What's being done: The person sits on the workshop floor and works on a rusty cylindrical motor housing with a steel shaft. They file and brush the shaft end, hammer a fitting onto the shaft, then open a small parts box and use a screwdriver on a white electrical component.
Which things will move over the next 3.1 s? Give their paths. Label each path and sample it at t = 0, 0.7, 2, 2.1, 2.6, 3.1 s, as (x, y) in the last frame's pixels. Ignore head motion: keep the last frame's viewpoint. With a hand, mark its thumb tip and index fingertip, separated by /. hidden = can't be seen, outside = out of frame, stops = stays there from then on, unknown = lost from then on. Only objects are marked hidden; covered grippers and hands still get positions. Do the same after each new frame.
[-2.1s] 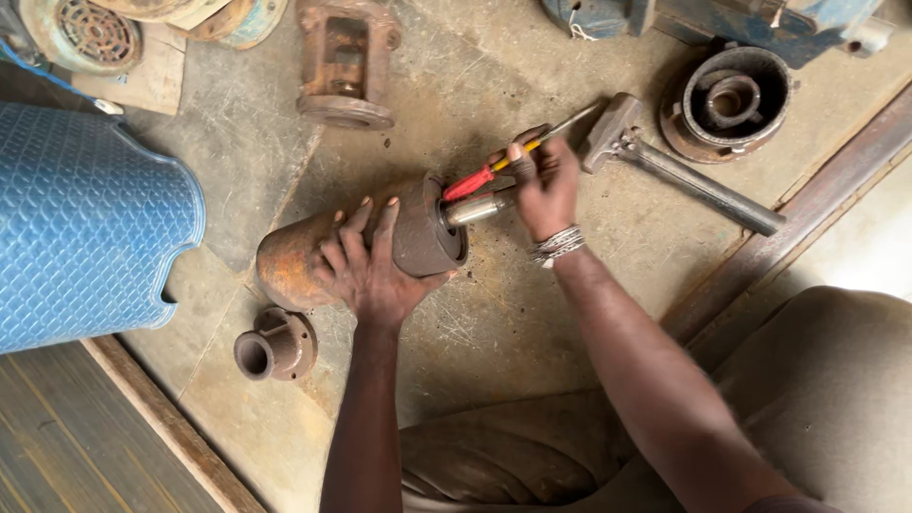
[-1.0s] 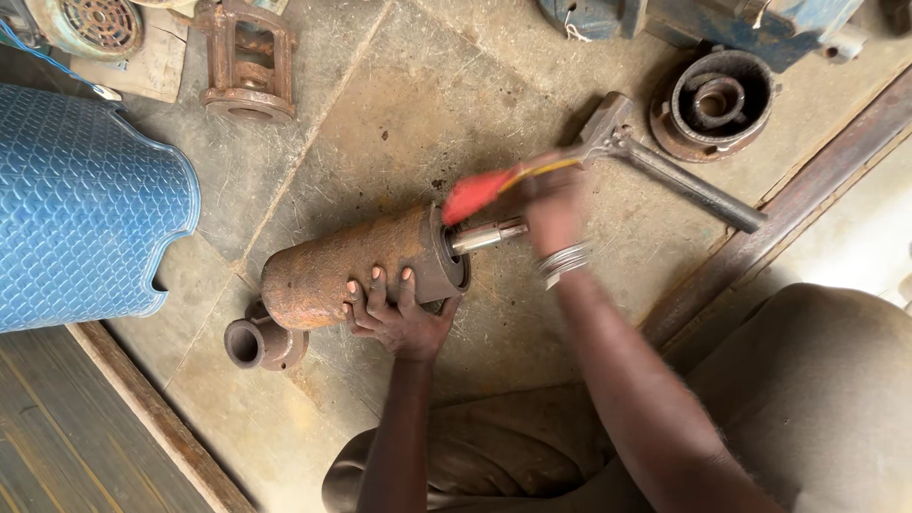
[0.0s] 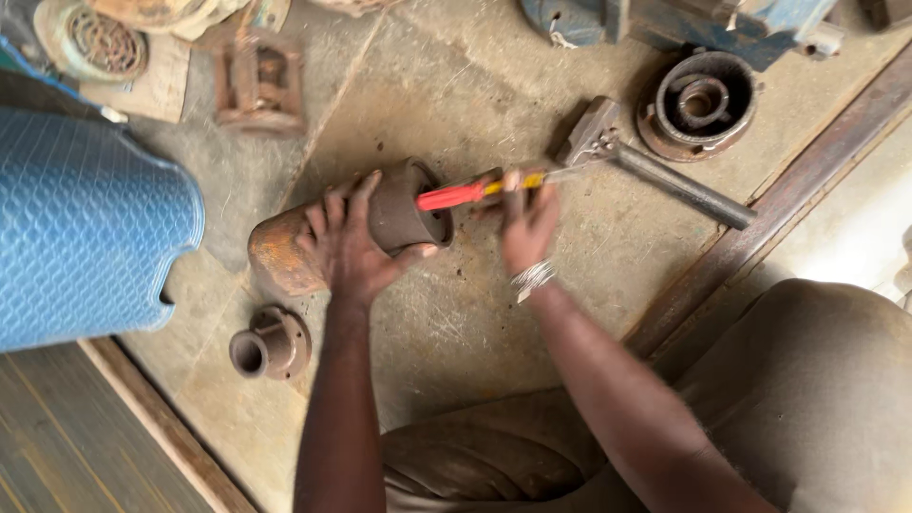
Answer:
rusty cylindrical motor housing with steel shaft: (352, 228) (348, 202) (368, 203) (367, 209) (315, 228) (278, 216)
red and yellow screwdriver: (492, 188) (493, 188) (573, 162) stops
left hand: (434, 255)/(373, 177) (405, 202)/(367, 134) (258, 234)/(275, 227) (246, 235)/(260, 235) (73, 200)/(55, 196) (228, 54)/(236, 28)
right hand: (535, 164)/(533, 163) (530, 171)/(524, 172) (395, 174)/(409, 129) (408, 163)/(423, 123) (437, 196)/(430, 188) (229, 249)/(154, 55)

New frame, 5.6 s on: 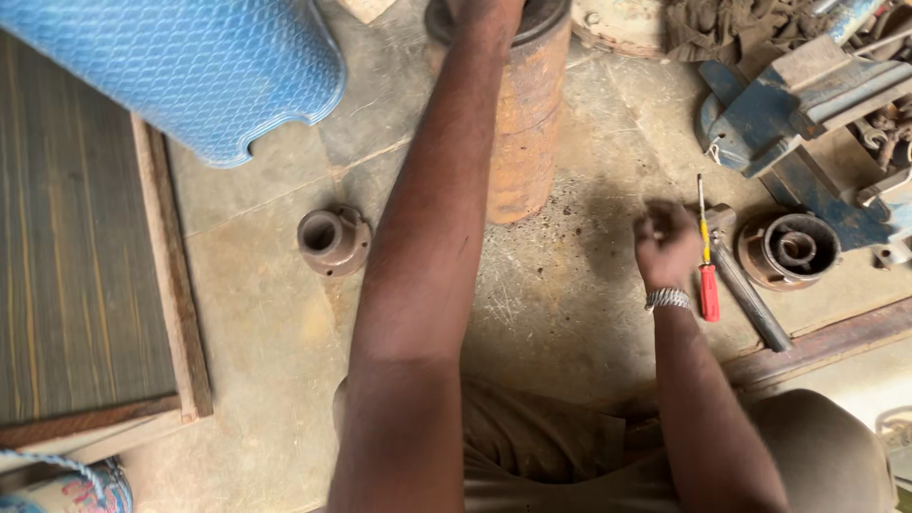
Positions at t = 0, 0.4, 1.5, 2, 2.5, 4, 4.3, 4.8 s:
rusty cylindrical motor housing with steel shaft: hidden (482, 127) (480, 143) (509, 144) (473, 155) (440, 148) (422, 150) (412, 142)
steel-handled hammer: (737, 281) (738, 289) (567, 262) (578, 266) (573, 243) (546, 240) (545, 229) (533, 226)
right hand: (644, 213)/(649, 198) (690, 261)/(713, 242) (573, 239)/(548, 246) (587, 233)/(575, 237) (566, 225)/(552, 227) (538, 229)/(525, 229) (536, 219)/(521, 223) (545, 211)/(537, 205)

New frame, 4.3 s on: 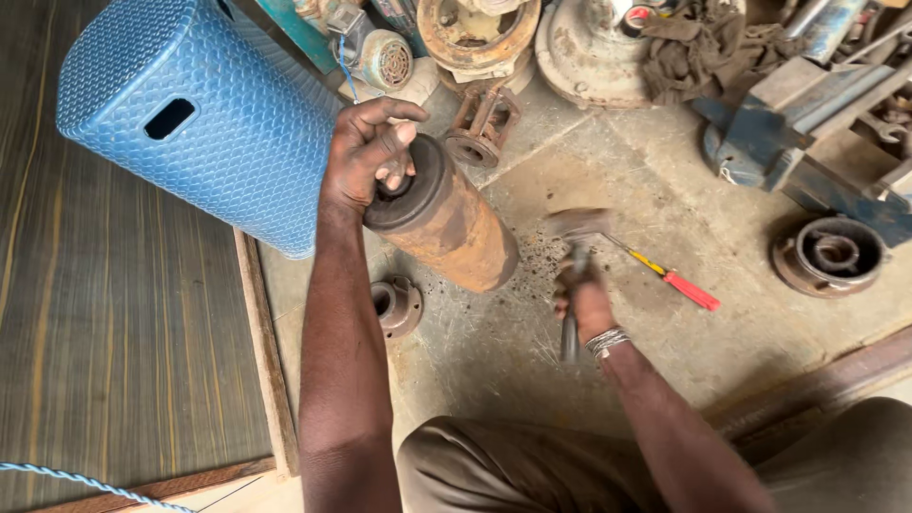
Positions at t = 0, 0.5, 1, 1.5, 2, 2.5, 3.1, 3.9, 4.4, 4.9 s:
rusty cylindrical motor housing with steel shaft: (446, 221) (437, 216) (450, 212) (462, 219) (453, 209) (460, 210) (459, 208) (444, 209) (441, 213) (438, 189)
steel-handled hammer: (576, 271) (565, 271) (583, 268) (564, 285) (581, 271) (588, 267) (577, 268) (564, 267) (578, 266) (551, 256)
left hand: (412, 130)/(419, 120) (405, 125)/(416, 122) (407, 88)/(408, 75) (445, 129)/(448, 119) (425, 120)/(412, 113) (446, 129)/(418, 121) (433, 125)/(381, 132) (430, 133)/(397, 137) (444, 151)/(413, 119) (396, 97)/(354, 135)
right hand: (569, 263)/(556, 269) (576, 255)/(567, 250) (559, 270)/(568, 257) (547, 285)/(550, 269) (567, 268)/(579, 255) (559, 263)/(566, 254) (554, 260)/(551, 257) (553, 263)/(573, 240) (551, 268)/(560, 253) (531, 264)/(534, 243)

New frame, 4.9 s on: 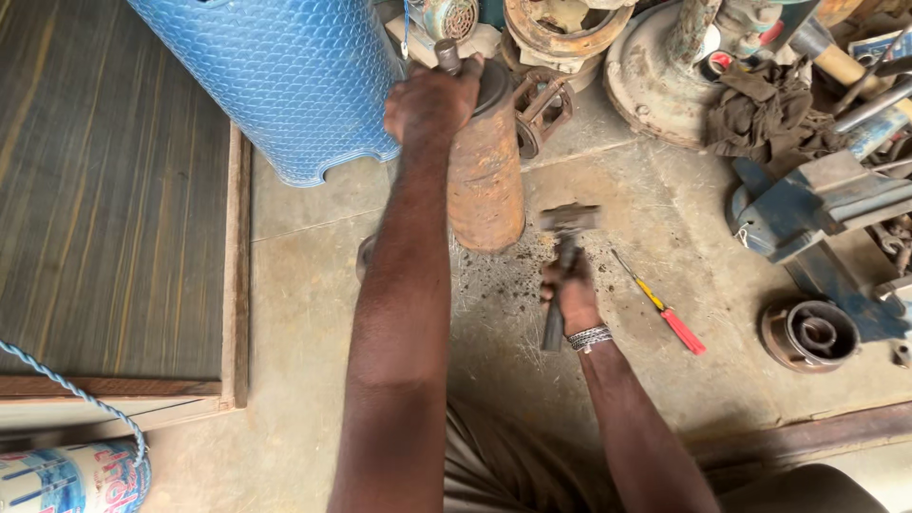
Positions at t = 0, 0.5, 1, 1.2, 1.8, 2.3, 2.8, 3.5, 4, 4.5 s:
rusty cylindrical motor housing with steel shaft: (483, 164) (472, 177) (479, 206) (500, 209) (505, 197) (484, 195) (472, 197) (491, 186) (483, 180) (481, 185)
steel-handled hammer: (563, 264) (548, 268) (595, 233) (597, 207) (584, 241) (572, 285) (603, 265) (583, 277) (589, 275) (563, 281)
left hand: (479, 55)/(414, 79) (462, 86)/(391, 88) (494, 200)/(499, 78) (507, 189)/(465, 99) (532, 156)/(518, 102) (471, 129)/(465, 102) (469, 130)/(469, 104) (493, 95)/(476, 87) (481, 84)/(446, 87) (489, 103)/(473, 87)
right hand: (542, 266)/(550, 247) (534, 266)/(554, 255) (571, 228)/(586, 215) (574, 207)/(590, 183) (531, 256)/(588, 220) (578, 281)/(587, 265) (576, 265)/(589, 247) (570, 269)/(595, 252) (559, 269)/(573, 254) (540, 286)/(548, 264)

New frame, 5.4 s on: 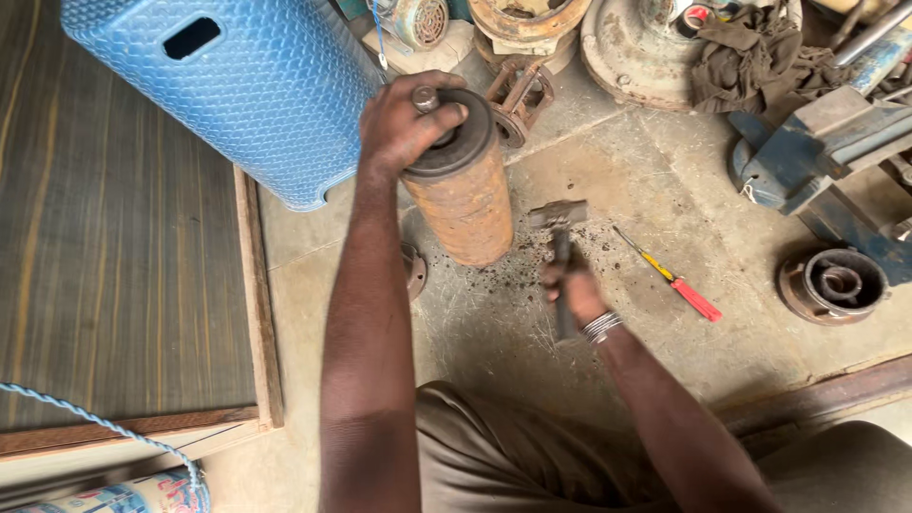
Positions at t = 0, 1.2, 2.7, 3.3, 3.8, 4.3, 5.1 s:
rusty cylindrical motor housing with steel shaft: (459, 185) (450, 186) (442, 193) (456, 198) (549, 220) (474, 207) (472, 202)
steel-handled hammer: (560, 259) (545, 262) (673, 249) stops
left hand: (461, 117)/(459, 87) (450, 127)/(447, 97) (447, 152)/(429, 95) (409, 235)/(421, 197) (473, 222)/(486, 187) (425, 225)/(430, 187) (421, 203)/(408, 197)
right hand: (539, 266)/(545, 240) (518, 271)/(528, 238) (457, 193)/(476, 90) (498, 170)/(485, 123) (601, 205)/(576, 167) (508, 199)/(502, 166) (437, 188)/(447, 164)

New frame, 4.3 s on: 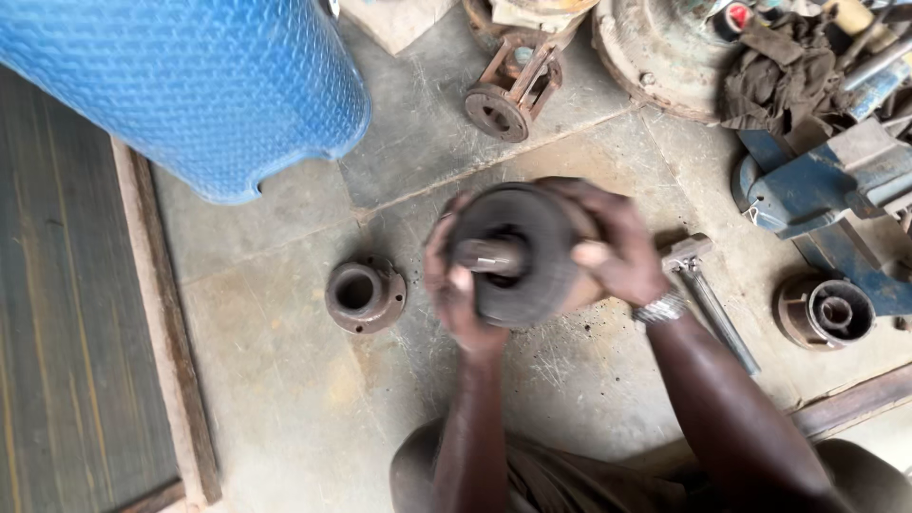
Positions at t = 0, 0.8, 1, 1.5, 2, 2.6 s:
rusty cylindrical motor housing with steel shaft: (524, 254) (472, 221) (471, 223) (468, 226) (478, 226) (488, 229)
left hand: (460, 281)/(461, 222) (417, 223)/(390, 208) (409, 226)/(380, 221) (434, 223)/(376, 218) (505, 222)/(487, 200) (497, 243)/(482, 210)
right hand: (579, 250)/(547, 191) (437, 203)/(439, 165) (418, 217)/(429, 172) (528, 221)/(512, 190) (561, 254)/(562, 245) (549, 276)/(558, 269)

